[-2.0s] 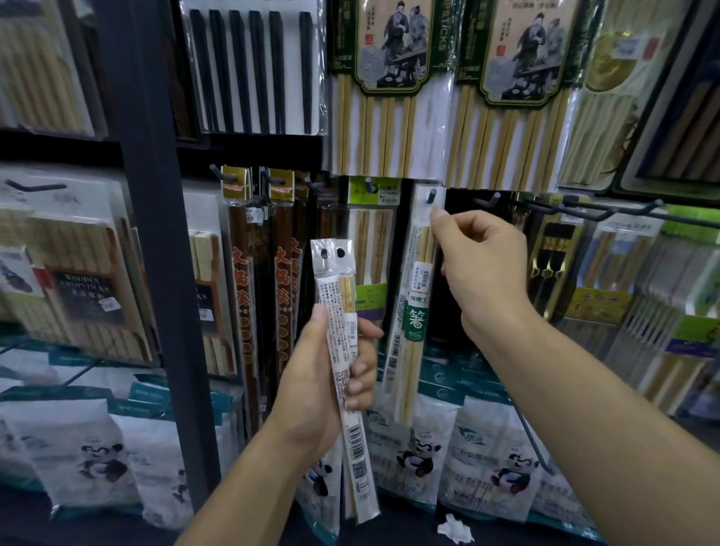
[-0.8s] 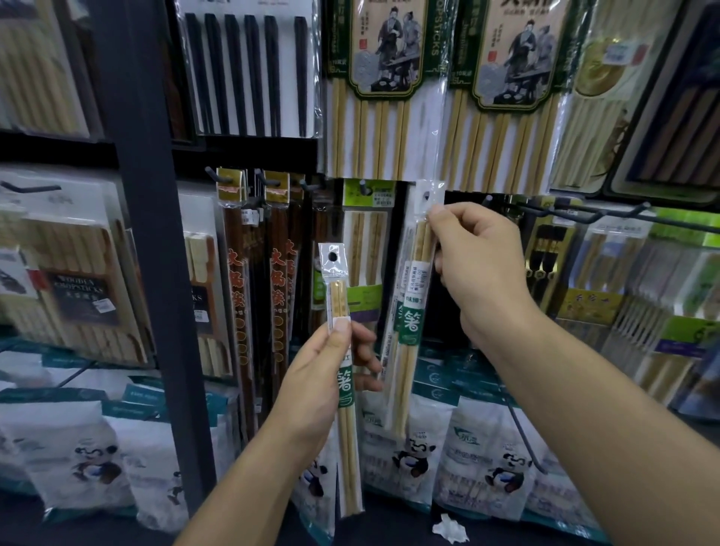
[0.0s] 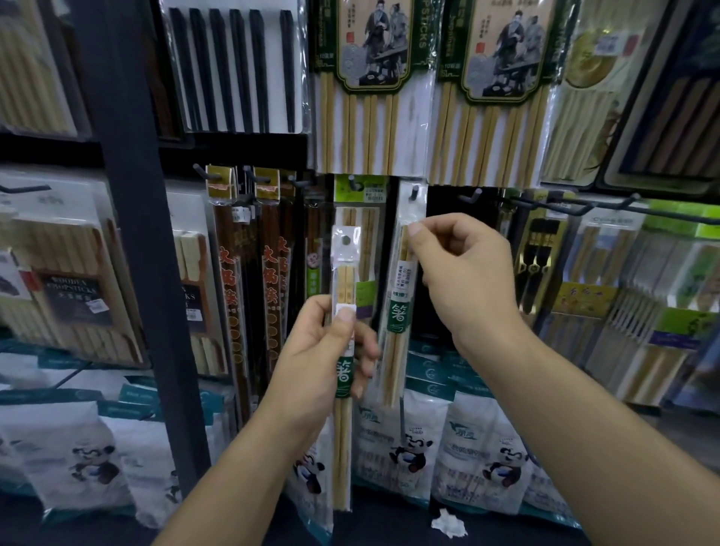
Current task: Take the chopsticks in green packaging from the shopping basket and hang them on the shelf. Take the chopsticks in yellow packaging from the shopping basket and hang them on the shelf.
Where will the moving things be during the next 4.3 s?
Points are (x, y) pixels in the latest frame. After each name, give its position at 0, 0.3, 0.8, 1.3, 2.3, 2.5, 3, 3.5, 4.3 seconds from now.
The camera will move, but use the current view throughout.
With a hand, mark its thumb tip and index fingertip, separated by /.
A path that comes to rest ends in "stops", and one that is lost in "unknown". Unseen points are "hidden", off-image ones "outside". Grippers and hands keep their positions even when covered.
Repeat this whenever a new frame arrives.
chopstick pack with white top and green label: (343, 366) (365, 344) (395, 313) (397, 314) (399, 296) (397, 295) (392, 297) (392, 297) hidden
left hand: (355, 307)/(359, 316) (387, 290)/(391, 295) (403, 264)/(405, 259) (405, 266)/(403, 260) (405, 223)/(398, 218) (403, 218)/(402, 215) (374, 292)/(376, 277) outside outside
right hand: (413, 224)/(408, 233) (404, 220)/(399, 239) (426, 192)/(414, 215) (427, 193)/(416, 217) (411, 249)/(421, 220) (412, 246)/(418, 220) (429, 309)/(429, 286) outside outside

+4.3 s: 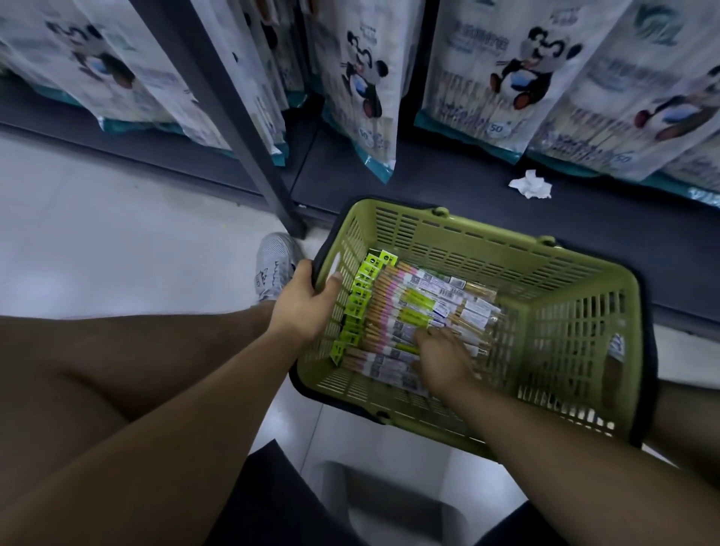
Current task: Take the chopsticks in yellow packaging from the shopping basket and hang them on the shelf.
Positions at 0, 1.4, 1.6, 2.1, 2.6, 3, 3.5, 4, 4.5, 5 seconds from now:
bunch of yellow-topped chopstick packs: (405, 326) (351, 263) (354, 266) (364, 270) (344, 266) (345, 264) (345, 266) (348, 272) (375, 276) (353, 275)
left hand: (338, 271)/(327, 279) (353, 248)/(362, 257) (356, 250)/(365, 261) (354, 256)/(366, 258) (356, 251)/(358, 252) (358, 253)/(359, 250) (355, 254)/(357, 252) (359, 255)/(363, 264) (365, 246)/(385, 251) (364, 251)/(362, 243)
right hand: (425, 364)/(418, 337) (411, 342)/(419, 324) (416, 333)/(418, 326) (366, 293)/(371, 287) (395, 308)/(398, 306) (405, 355)/(411, 324) (405, 354)/(408, 334) (415, 295)/(421, 297) (377, 261)/(385, 273) (414, 298)/(420, 289)

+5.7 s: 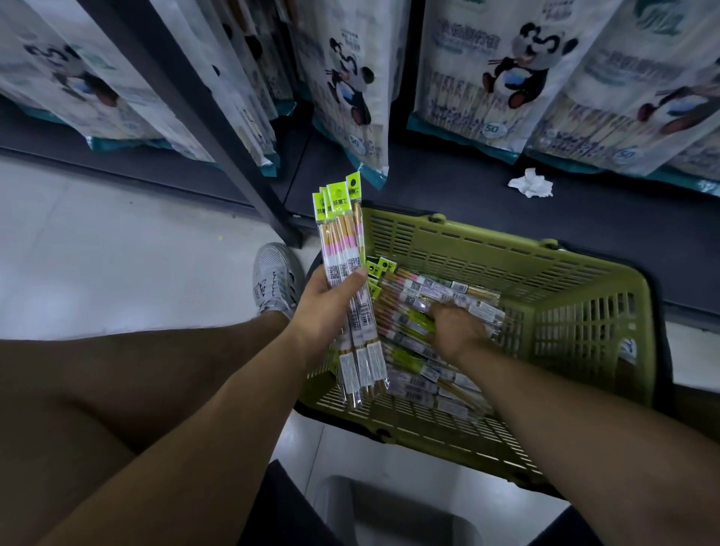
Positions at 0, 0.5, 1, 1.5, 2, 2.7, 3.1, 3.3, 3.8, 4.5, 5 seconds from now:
bunch of yellow-topped chopstick packs: (350, 290) (352, 290) (409, 244) (480, 207) hidden hidden hidden hidden hidden hidden hidden
yellow-topped chopstick pack: hidden (436, 297) (438, 250) (511, 208) hidden hidden hidden hidden hidden hidden hidden
left hand: (362, 268)/(359, 260) (364, 264)/(360, 258) (416, 225)/(423, 213) (542, 144)/(500, 116) unknown
right hand: (433, 331)/(432, 312) (433, 314)/(438, 315) (415, 265)/(425, 274) (556, 143)/(525, 147) unknown

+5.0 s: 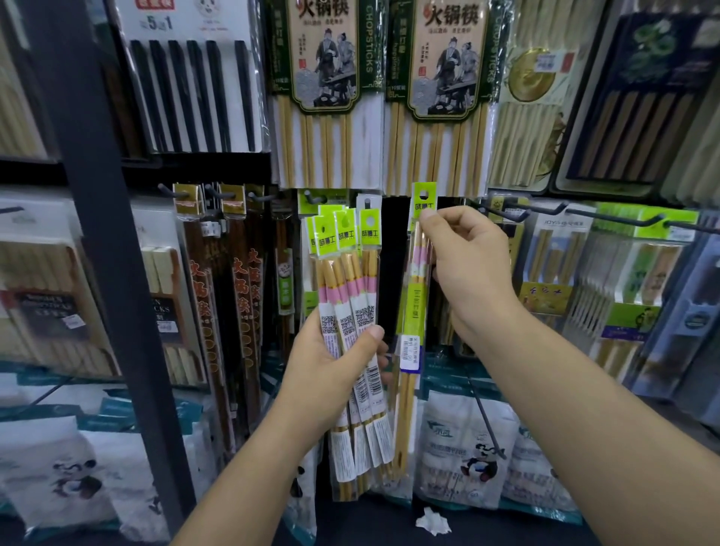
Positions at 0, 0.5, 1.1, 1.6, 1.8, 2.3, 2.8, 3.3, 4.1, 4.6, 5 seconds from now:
bunch of yellow-topped chopstick packs: (351, 349) (349, 349) (355, 351) (341, 350) (337, 351) (334, 354) (347, 359) (334, 357) (342, 363) (349, 365) (338, 359)
yellow-topped chopstick pack: hidden hidden (380, 345) (397, 328) (398, 322) (423, 325) (402, 311) hidden hidden hidden hidden
yellow-topped chopstick pack: hidden hidden hidden hidden hidden hidden (377, 359) (409, 334) (417, 317) (407, 319) hidden
yellow-topped chopstick pack: hidden hidden hidden hidden hidden hidden hidden hidden hidden (377, 359) (394, 334)
left hand: (373, 328)/(368, 322) (370, 330)/(365, 317) (381, 335)/(378, 321) (363, 330)/(365, 330) (365, 332)/(363, 337) (362, 337)/(361, 333) (394, 347)/(381, 326) (372, 328)/(360, 341) (360, 332)/(365, 334) (387, 340)/(381, 330) (359, 331)/(361, 335)
right hand: (426, 211)/(421, 226) (427, 220)/(417, 240) (387, 250)/(389, 265) (430, 222)/(416, 261) (431, 217)/(417, 254) (428, 227)/(423, 263) (371, 268)/(380, 277) (425, 226)/(419, 247) (430, 228)/(430, 255) (381, 264)/(383, 275) (416, 235)/(412, 249)

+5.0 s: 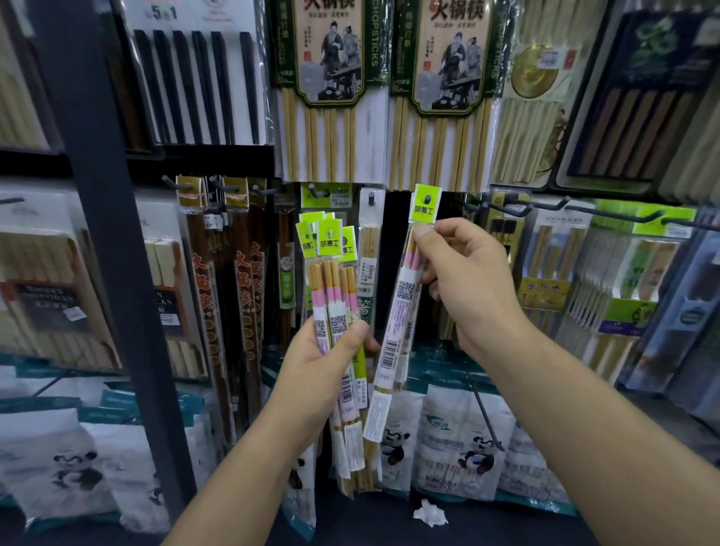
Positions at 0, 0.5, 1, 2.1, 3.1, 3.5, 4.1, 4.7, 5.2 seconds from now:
bunch of yellow-topped chopstick packs: (341, 351) (342, 351) (347, 354) (340, 360) (348, 362) (341, 364) (345, 365) (349, 368) (338, 361)
yellow-topped chopstick pack: (396, 326) (417, 324) (406, 307) hidden hidden hidden hidden hidden hidden
yellow-topped chopstick pack: hidden hidden (367, 363) (422, 321) (416, 314) hidden hidden hidden hidden
yellow-topped chopstick pack: hidden hidden hidden hidden (379, 336) (426, 324) (427, 317) (401, 300) hidden
yellow-topped chopstick pack: hidden hidden hidden hidden hidden hidden hidden (369, 345) (405, 329)
left hand: (362, 323)/(364, 328) (363, 325)/(365, 320) (375, 333)/(369, 327) (364, 327)/(361, 325) (384, 337)/(378, 322) (372, 330)/(365, 331) (371, 334)/(370, 314) (388, 344)/(387, 323) (358, 327)/(367, 341)
right hand: (419, 228)/(416, 243) (434, 210)/(422, 243) (396, 245)/(398, 259) (434, 212)/(423, 238) (398, 250)/(394, 266) (434, 215)/(424, 234) (436, 220)/(431, 246) (391, 266)/(385, 265) (425, 224)/(417, 240)

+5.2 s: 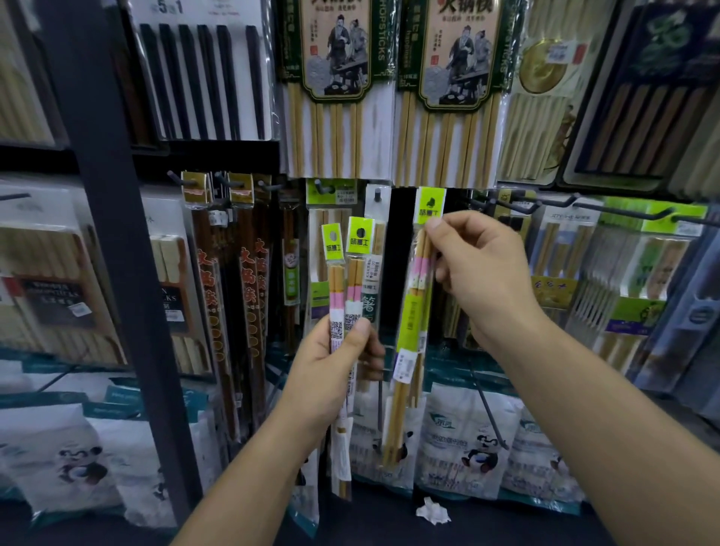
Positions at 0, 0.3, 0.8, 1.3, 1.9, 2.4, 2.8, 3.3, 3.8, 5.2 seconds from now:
bunch of yellow-topped chopstick packs: (343, 358) (348, 356) (349, 361) (361, 364) (345, 362) (353, 361) (363, 355) (414, 314) (424, 325) (416, 285)
yellow-topped chopstick pack: (411, 326) (416, 323) (429, 314) (413, 303) hidden hidden hidden hidden hidden hidden
yellow-topped chopstick pack: hidden hidden hidden (377, 351) (422, 326) (421, 320) (422, 295) (418, 297) hidden hidden
left hand: (364, 324)/(372, 338) (373, 325)/(372, 337) (367, 328)/(375, 336) (391, 341)/(403, 325) (363, 329)/(379, 333) (379, 335)/(368, 334) (379, 333)/(380, 338) (419, 289)/(426, 273) (431, 302)/(434, 290) (420, 234)/(413, 222)
right hand: (432, 220)/(424, 237) (441, 207)/(428, 230) (441, 212)/(438, 237) (399, 263)/(396, 256) (439, 220)/(432, 235) (442, 206)/(434, 229) (447, 226)/(442, 246) (446, 216)/(440, 227) (440, 209)/(436, 242) (429, 242)/(423, 224)

